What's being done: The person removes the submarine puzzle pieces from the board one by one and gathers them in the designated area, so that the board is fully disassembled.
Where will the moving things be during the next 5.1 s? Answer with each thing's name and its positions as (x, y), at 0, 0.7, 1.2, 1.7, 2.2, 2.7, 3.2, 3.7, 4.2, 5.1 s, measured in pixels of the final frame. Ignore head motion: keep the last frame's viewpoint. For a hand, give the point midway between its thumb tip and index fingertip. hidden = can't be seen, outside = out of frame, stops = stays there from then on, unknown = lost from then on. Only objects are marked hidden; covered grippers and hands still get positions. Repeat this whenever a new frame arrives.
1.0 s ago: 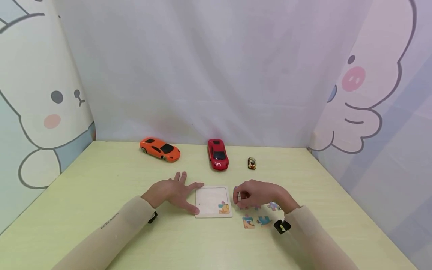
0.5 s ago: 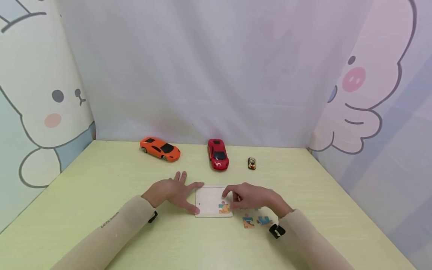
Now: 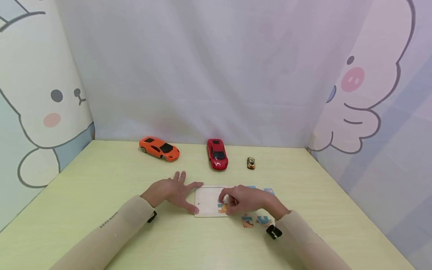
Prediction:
orange and blue puzzle piece: (223, 208) (223, 208) (224, 207) (224, 207) (224, 207) (233, 206) (248, 208) (260, 210) (274, 217) (280, 219)
right hand: (224, 212) (224, 212) (224, 209) (225, 208) (227, 207) (235, 205) (250, 205) (262, 208) (276, 215) (281, 217)

